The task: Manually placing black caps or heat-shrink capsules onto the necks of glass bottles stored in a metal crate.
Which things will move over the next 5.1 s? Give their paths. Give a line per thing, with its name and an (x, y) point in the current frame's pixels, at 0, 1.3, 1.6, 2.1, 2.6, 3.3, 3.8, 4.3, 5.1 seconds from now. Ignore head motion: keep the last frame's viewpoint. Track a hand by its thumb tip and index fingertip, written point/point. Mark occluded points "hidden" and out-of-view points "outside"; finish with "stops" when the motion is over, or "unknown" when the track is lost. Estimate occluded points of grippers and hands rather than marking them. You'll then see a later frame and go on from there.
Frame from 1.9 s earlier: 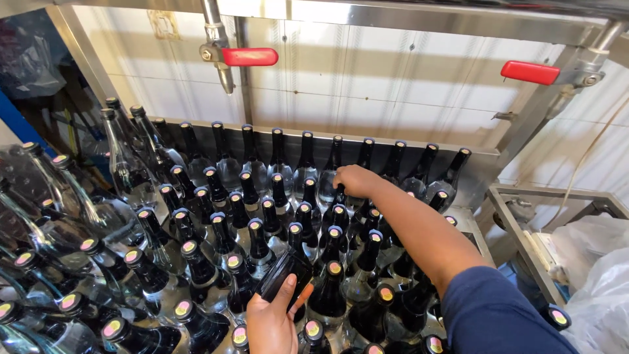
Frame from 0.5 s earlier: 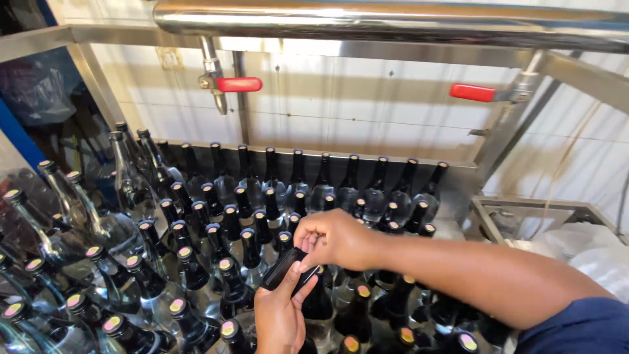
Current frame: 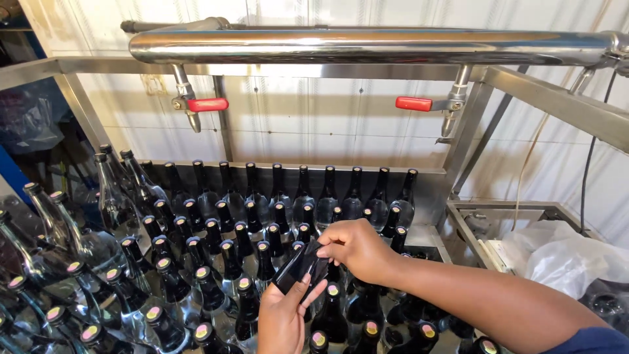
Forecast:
stack of flat black shrink capsules: (298, 269) (283, 277) (281, 281) (267, 288) (268, 288) (260, 295) (268, 291) (280, 281) (280, 278)
black shrink capsule: (313, 259) (347, 227) (343, 226) (342, 219) (332, 228) (327, 241) (331, 239) hidden hidden
left hand: (306, 273)/(310, 256) (285, 282)/(287, 271) (282, 282)/(286, 284) (268, 291)/(276, 291) (269, 291)/(275, 285) (263, 297)/(268, 302) (271, 290)/(276, 285) (287, 282)/(289, 269) (285, 281)/(293, 278)
right hand: (318, 248)/(325, 258) (356, 224)/(350, 224) (348, 225)/(344, 218) (346, 212)/(355, 215) (330, 219)/(335, 219) (337, 247)/(324, 234) (335, 245)/(324, 233) (293, 258)/(306, 265) (320, 265)/(309, 264)

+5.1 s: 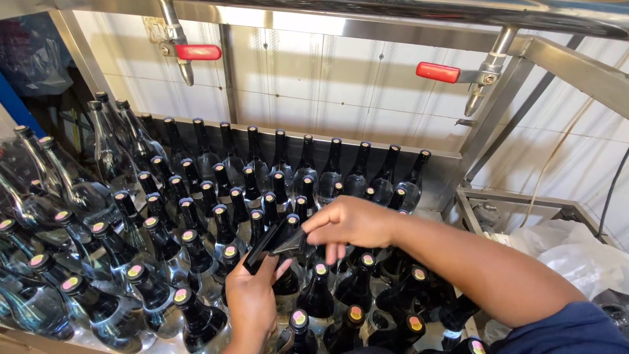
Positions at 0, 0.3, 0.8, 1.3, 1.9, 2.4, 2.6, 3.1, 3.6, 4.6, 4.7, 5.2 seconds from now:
stack of flat black shrink capsules: (267, 248) (260, 249) (261, 241) (264, 243) (265, 248) (270, 252) (271, 253) (265, 249) outside (284, 312) (277, 309) (270, 304)
black shrink capsule: (292, 242) (346, 178) (338, 184) (334, 187) (334, 190) (337, 192) (337, 192) hidden hidden hidden hidden (336, 195)
black shrink capsule: hidden hidden hidden hidden hidden hidden hidden hidden hidden (391, 267) (397, 211) (371, 189)
left hand: (273, 251)/(281, 249) (261, 252)/(266, 250) (263, 241)/(269, 239) (264, 246)/(270, 242) (265, 249)/(271, 239) (269, 254)/(275, 242) (270, 255)/(274, 241) (268, 253)/(267, 247) outside (290, 315)/(289, 301) (282, 310)/(282, 305) (277, 305)/(278, 295)
right hand: (310, 240)/(299, 237) (353, 177)/(350, 170) (342, 175)/(339, 174) (340, 190)/(332, 184) (335, 197)/(333, 186) (335, 199)/(334, 180) (334, 197)/(335, 185) (342, 198)/(339, 183) outside (419, 272)/(400, 293) (410, 216)/(401, 207) (377, 183)/(377, 189)

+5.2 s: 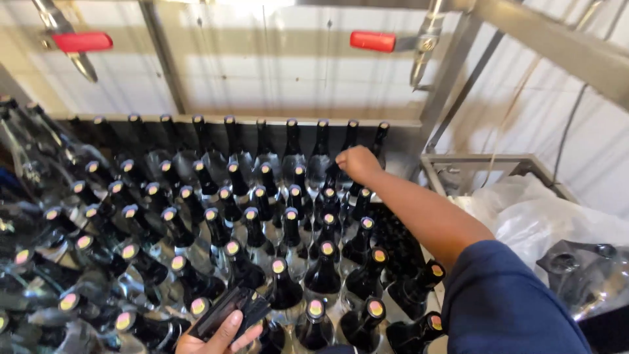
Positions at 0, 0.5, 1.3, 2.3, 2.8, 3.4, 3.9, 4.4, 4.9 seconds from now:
stack of flat black shrink capsules: (230, 314) (236, 324) (232, 325) (230, 328) (233, 324) (235, 311) (243, 306) (248, 298) (248, 300)
black shrink capsule: (333, 171) (328, 181) stops
black shrink capsule: hidden hidden hidden hidden hidden hidden (258, 299) (345, 190) (330, 194)
left hand: (237, 315)/(239, 302) (243, 323)/(247, 314) (239, 326)/(238, 316) (236, 327)/(238, 319) (237, 324)/(240, 321) (238, 306)/(241, 286) (243, 309)/(246, 281) (252, 303)/(250, 290) (250, 300)/(249, 292)
right hand: (340, 164)/(340, 170) (338, 170)/(323, 175) (322, 179)/(334, 169) (330, 187)/(323, 176) (333, 183)/(325, 173) (240, 309)/(247, 292) (262, 291)/(268, 288) (354, 184)/(365, 184) (323, 189)/(328, 187)

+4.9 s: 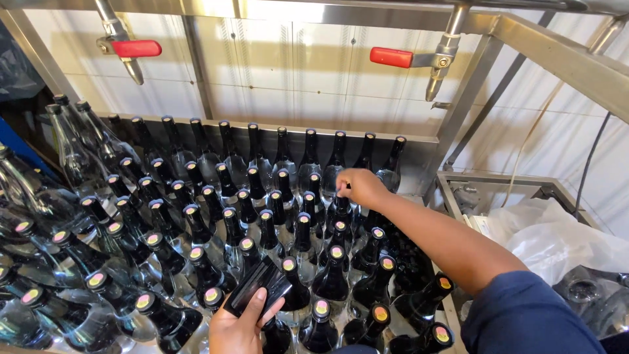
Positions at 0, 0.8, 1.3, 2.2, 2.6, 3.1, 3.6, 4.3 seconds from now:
stack of flat black shrink capsules: (258, 290) (246, 296) (248, 298) (265, 307) (285, 333) (276, 352) (249, 305) (239, 305)
black shrink capsule: (343, 200) (338, 202) (335, 209) hidden hidden hidden hidden hidden
black shrink capsule: hidden hidden hidden hidden hidden outside (351, 243) (343, 233)
left hand: (260, 290)/(259, 283) (250, 296)/(250, 294) (249, 299)/(251, 294) (273, 307)/(273, 295) (298, 342)/(307, 325) outside/(294, 333) (252, 311)/(257, 298) (240, 306)/(246, 295)
right hand: (336, 195)/(341, 193) (343, 213)/(329, 193) (341, 222)/(330, 200) (313, 283)/(311, 261) (314, 340)/(319, 348) outside (358, 245)/(365, 255) (346, 227)/(345, 226)

